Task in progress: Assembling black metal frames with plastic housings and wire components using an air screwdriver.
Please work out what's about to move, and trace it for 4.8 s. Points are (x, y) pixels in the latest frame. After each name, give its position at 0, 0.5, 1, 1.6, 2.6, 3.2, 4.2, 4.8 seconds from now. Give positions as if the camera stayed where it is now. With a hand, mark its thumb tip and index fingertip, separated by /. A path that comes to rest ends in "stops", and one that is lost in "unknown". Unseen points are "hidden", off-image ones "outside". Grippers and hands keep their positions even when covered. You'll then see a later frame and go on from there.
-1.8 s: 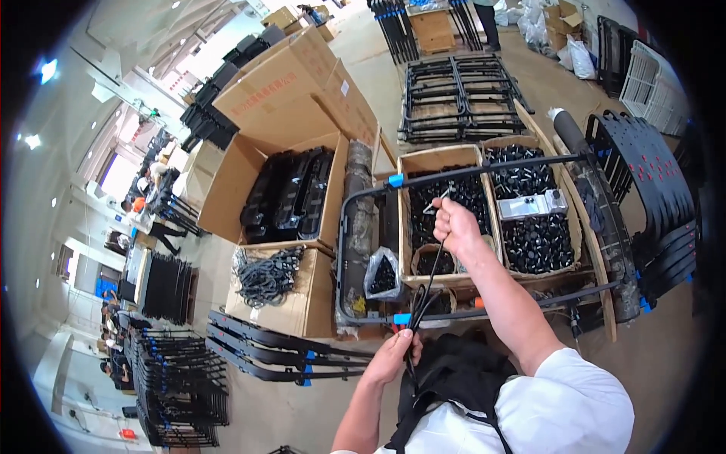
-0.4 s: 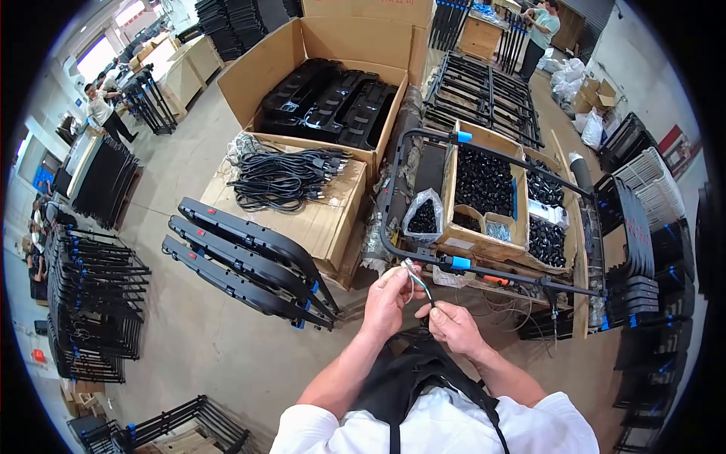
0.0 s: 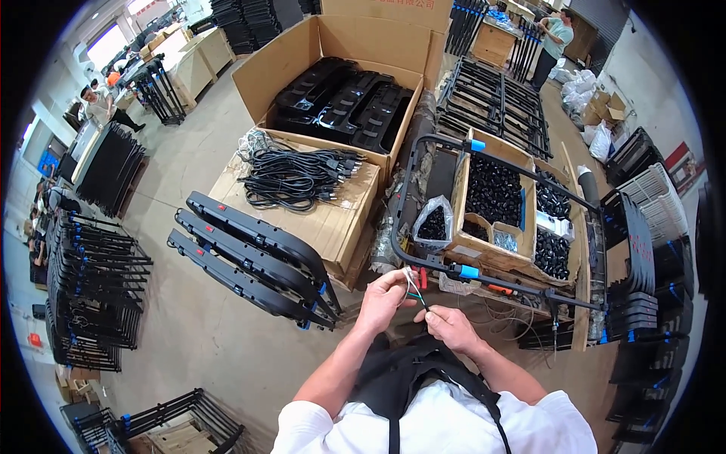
black power cord: (422, 301) (412, 300) (415, 297) (411, 296) (406, 303) (406, 300) (406, 300) (406, 291)
left hand: (404, 284)/(414, 276) (409, 283)/(414, 282) (412, 278)/(417, 278) (412, 274)/(417, 278) (400, 277)/(398, 280) (398, 281)/(399, 283) (401, 319)/(401, 320) (396, 312)/(398, 319)
right hand: (429, 315)/(420, 322) (418, 313)/(411, 323) (420, 305)/(413, 314) (415, 301)/(408, 310) (409, 305)/(411, 313) (411, 306)/(405, 318) (413, 290)/(414, 291) (414, 252)/(413, 258)

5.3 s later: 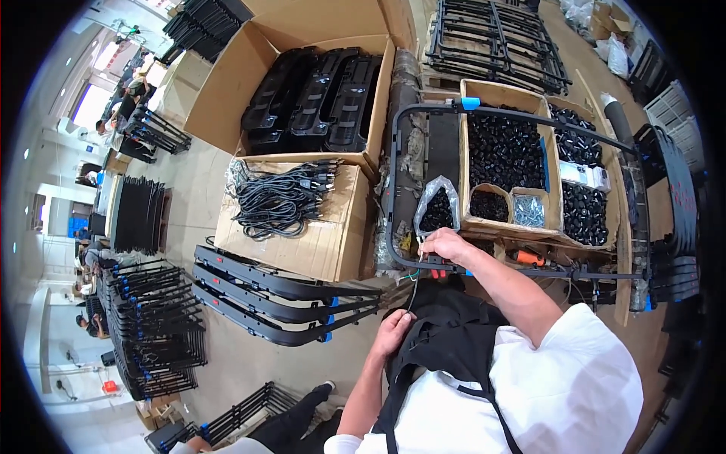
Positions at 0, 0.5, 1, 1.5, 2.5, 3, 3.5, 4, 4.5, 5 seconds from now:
black power cord: (414, 289) (418, 264) (416, 254) (414, 246) (415, 243) (418, 250) (425, 251) (426, 247) (431, 236) (418, 269)
small black cord clip: hidden hidden hidden hidden hidden (444, 224) (447, 279) hidden hidden hidden
left hand: (408, 316)/(414, 322) (412, 293)/(418, 290) (415, 274)/(420, 279) (418, 273)/(424, 275) (419, 271)/(423, 274) (420, 270)/(424, 272) (422, 268)/(425, 270) (423, 265)/(426, 273) (422, 276)/(425, 276) (417, 277)/(419, 275)
right hand: (420, 250)/(420, 254) (440, 203)/(434, 211) (419, 222)/(426, 234) (404, 214)/(408, 216) (435, 223)/(435, 216) (448, 223)/(446, 223) (451, 279)/(447, 279) (429, 266)/(424, 269) (420, 282)/(417, 275) (426, 276)/(424, 272)

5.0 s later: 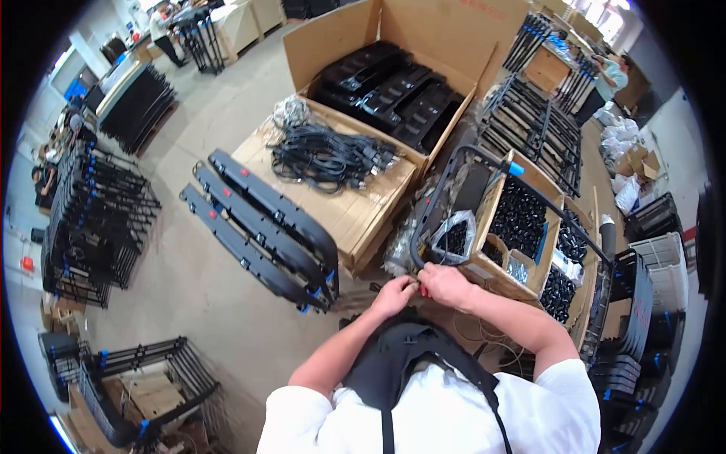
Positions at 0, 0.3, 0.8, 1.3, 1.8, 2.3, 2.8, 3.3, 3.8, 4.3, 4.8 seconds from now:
red-handled pliers: (423, 291) (423, 291) (423, 291) (423, 291) (423, 308) (423, 326) (417, 324) (419, 320) (423, 316) (422, 317) (421, 322)
small black cord clip: hidden (417, 283) (414, 285) (412, 292) (410, 298) (414, 299) (414, 299) (419, 294) stops
left hand: (415, 287)/(415, 286) (414, 290)/(417, 291) (413, 289)/(416, 293) (408, 291)/(410, 294) (409, 299)/(408, 302) (415, 299)/(417, 304) (414, 297)/(414, 304) (416, 296)/(412, 299) stops
right hand: (428, 287)/(427, 283) (426, 286)/(422, 279) (422, 286)/(421, 283) (420, 303)/(422, 294) (420, 288)/(428, 285) (417, 335)/(424, 325) (415, 342)/(430, 320) (419, 342)/(432, 316) (428, 337)/(439, 310) (426, 339)/(438, 309) (417, 343)/(437, 309)

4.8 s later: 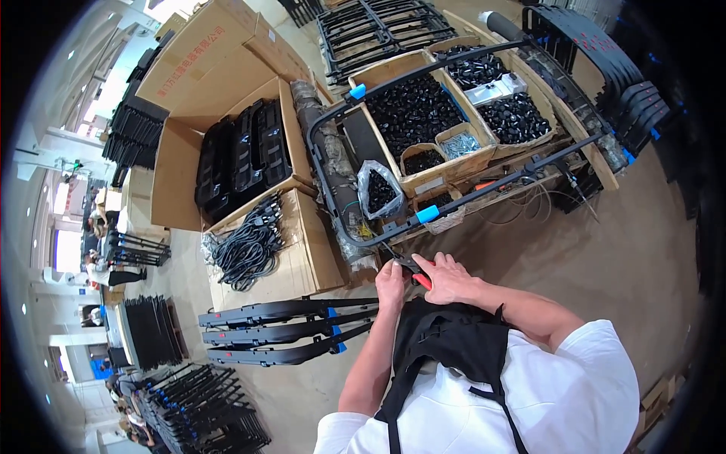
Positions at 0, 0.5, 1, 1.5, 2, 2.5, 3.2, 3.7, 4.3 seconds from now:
black power cord: (386, 249) (363, 224) (374, 208) (379, 204) (379, 205) (376, 206) (374, 204) (379, 262) (379, 262)
red-handled pliers: (417, 276) (404, 274) (397, 271) (393, 271) (396, 267) (389, 274) (413, 270) (408, 251) (405, 239)
left hand: (395, 261)/(404, 259) (361, 234)/(360, 235) (383, 222)/(377, 226) (386, 219)/(380, 222) (386, 217)/(379, 224) (381, 216)/(375, 223) (381, 215)/(375, 222) (385, 220)/(383, 214) (276, 181)/(272, 179)
right hand: (431, 293)/(419, 254) (417, 291)/(406, 256) (407, 288)/(396, 253) (404, 283)/(396, 251) (399, 280)/(396, 251) (399, 287)/(398, 249) (426, 285)/(418, 274) (413, 256)/(420, 251) (425, 260)/(428, 262)

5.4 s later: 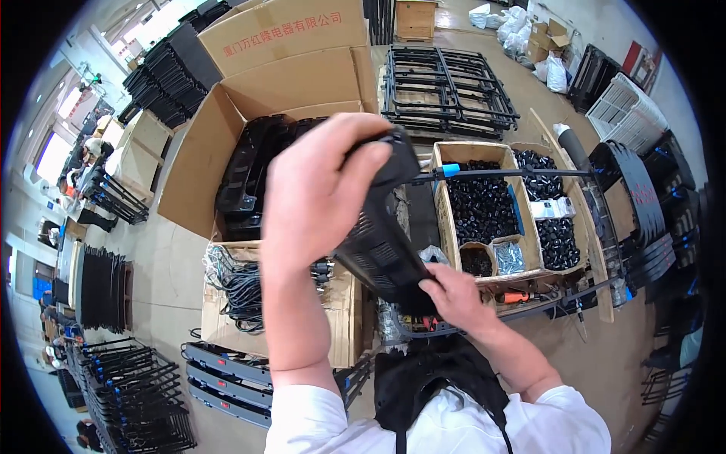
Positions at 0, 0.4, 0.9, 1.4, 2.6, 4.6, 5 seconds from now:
black vented plastic housing: (380, 233) (412, 252) (410, 256) stops
orange air screwdriver: (516, 296) (516, 296) (516, 296) (516, 296) (524, 294) (596, 289) (559, 282)
left hand: (376, 150)/(374, 122) (368, 230)/(356, 220) (393, 286)/(378, 271) (484, 300)/(484, 297) (471, 307)/(465, 315) (483, 282)/(485, 283) (463, 285)/(472, 291)
right hand: (424, 286)/(426, 260) (432, 253)/(430, 253) (427, 257)/(429, 250) (543, 314)/(535, 318) (506, 294)/(503, 300) (557, 295)/(567, 268) (528, 293)/(529, 268)

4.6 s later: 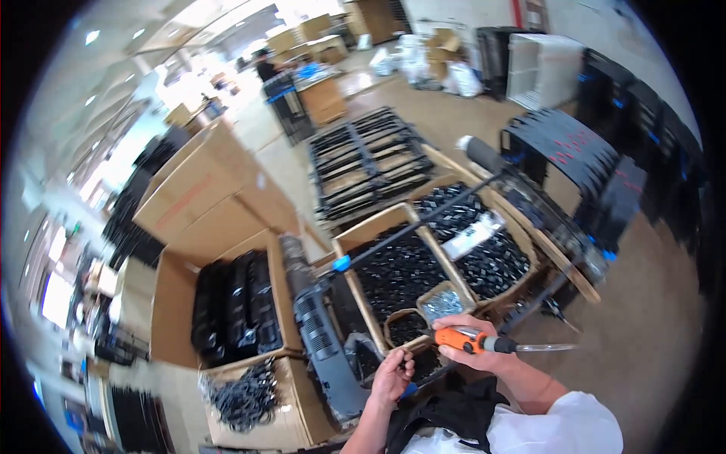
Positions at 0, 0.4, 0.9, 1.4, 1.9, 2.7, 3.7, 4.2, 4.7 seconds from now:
orange air screwdriver: (463, 339) (433, 341) (417, 349) (407, 352) (331, 344) (290, 341) (293, 350) (291, 348) (333, 348)
handful of small black screws: (404, 364) (399, 373) (392, 376) (391, 372) (365, 369) hidden hidden (365, 381) (373, 381)
left hand: (398, 352)/(403, 351) (384, 360)/(395, 362) (377, 367)/(385, 363) (379, 360)/(385, 356) (352, 362)/(361, 354) (324, 366)/(321, 363) (326, 368)/(326, 362) (356, 374)/(363, 369) (361, 372)/(368, 365)
right hand: (443, 351)/(441, 322) (423, 355)/(415, 332) (413, 360)/(403, 337) (406, 361)/(398, 338) (338, 352)/(329, 328) (300, 349)/(293, 330) (307, 357)/(299, 346) (306, 355)/(296, 339) (337, 356)/(330, 330)

